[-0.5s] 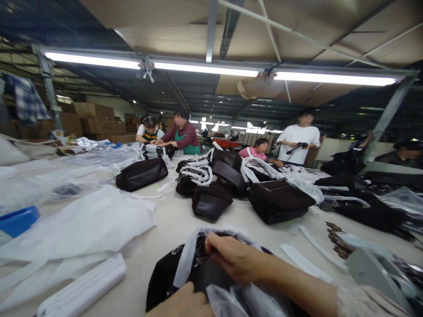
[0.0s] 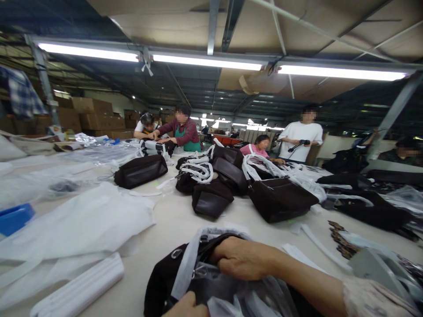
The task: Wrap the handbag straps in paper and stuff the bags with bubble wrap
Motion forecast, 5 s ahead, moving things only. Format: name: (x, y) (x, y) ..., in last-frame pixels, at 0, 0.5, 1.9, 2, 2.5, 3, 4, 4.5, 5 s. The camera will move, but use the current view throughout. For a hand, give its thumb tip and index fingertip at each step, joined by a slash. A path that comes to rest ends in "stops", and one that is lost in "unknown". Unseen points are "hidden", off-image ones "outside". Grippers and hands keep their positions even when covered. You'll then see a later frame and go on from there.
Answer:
black handbag with paper-wrapped straps: (199, 283) (198, 280) (237, 290) (239, 290) (244, 288) (255, 315) (256, 311) outside (239, 299)
clear bubble wrap sheet: hidden (245, 298) (228, 237) (228, 230) (235, 237) (235, 246) (236, 266) (256, 269) (220, 251)

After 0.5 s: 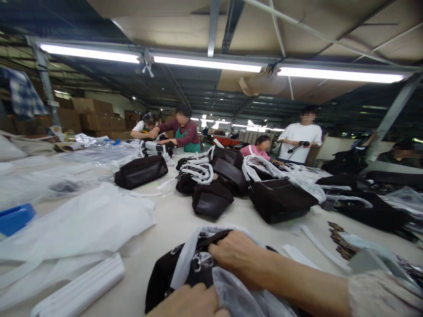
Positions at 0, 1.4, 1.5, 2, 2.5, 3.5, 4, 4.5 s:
black handbag with paper-wrapped straps: (198, 280) (236, 289) (239, 290) (243, 287) (254, 314) (256, 310) outside (239, 298)
clear bubble wrap sheet: (245, 298) (227, 237) (228, 231) (234, 237) (235, 246) (236, 266) (255, 268) (220, 251)
left hand: outside (202, 249)/(213, 233) (203, 259)/(217, 247) (226, 258)/(217, 263) outside/(263, 311) (227, 292)/(223, 282) (259, 303)/(260, 290) outside
right hand: (226, 270)/(217, 260) (247, 242)/(228, 211) (251, 235)/(231, 211) (246, 246)/(232, 229) (222, 273)/(217, 266) (268, 286)/(260, 276) (307, 300)/(305, 299) outside/(318, 272)

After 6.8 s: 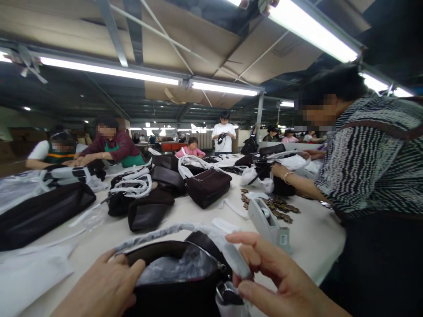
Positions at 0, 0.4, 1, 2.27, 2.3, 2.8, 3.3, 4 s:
black handbag with paper-wrapped straps: (175, 291) (163, 278) (159, 273) (155, 283) (155, 283) (178, 269) (155, 284) (157, 279)
left hand: (125, 290)/(140, 285) (231, 286)/(233, 284) (241, 312)/(241, 272) (180, 213)/(176, 218) (179, 212)/(174, 217) (114, 232)/(110, 239) (141, 252)/(157, 241) outside
right hand: (240, 282)/(223, 244) (251, 273)/(245, 244) (249, 266)/(226, 231) (214, 271)/(209, 259) (214, 271)/(210, 260) (239, 236)/(235, 237) (135, 267)/(139, 255) (146, 244)/(160, 242)

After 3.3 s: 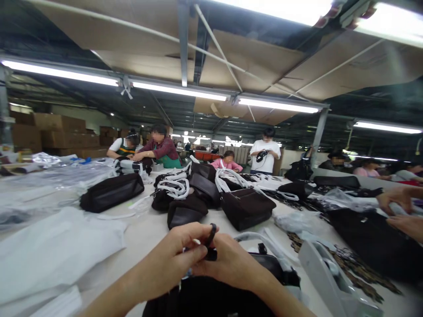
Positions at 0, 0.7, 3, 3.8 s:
black handbag with paper-wrapped straps: (215, 292) (215, 288) (175, 254) (198, 278)
left hand: (207, 254)/(221, 249) outside/(181, 313) (131, 301)/(125, 316) (184, 309)/(184, 260)
right hand: (192, 265)/(194, 254) (204, 247)/(212, 250) (202, 227)/(204, 224) (226, 256)/(219, 239)

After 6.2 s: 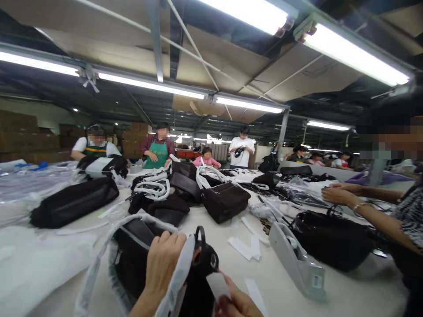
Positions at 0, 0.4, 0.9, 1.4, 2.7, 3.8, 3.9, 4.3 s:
black handbag with paper-wrapped straps: (162, 269) (146, 265) (154, 274) (152, 265) (158, 271) (169, 268) (170, 267) (165, 264)
white paper strip: hidden hidden (231, 238) (231, 224) (233, 217) (254, 216) (254, 221) (259, 235)
left hand: (193, 247)/(185, 251) (182, 255)/(180, 234) (124, 213)/(145, 200) (188, 230)/(192, 197) (182, 238)/(182, 249) (218, 270)/(228, 240) (217, 269)/(227, 243) (216, 271)/(221, 235)

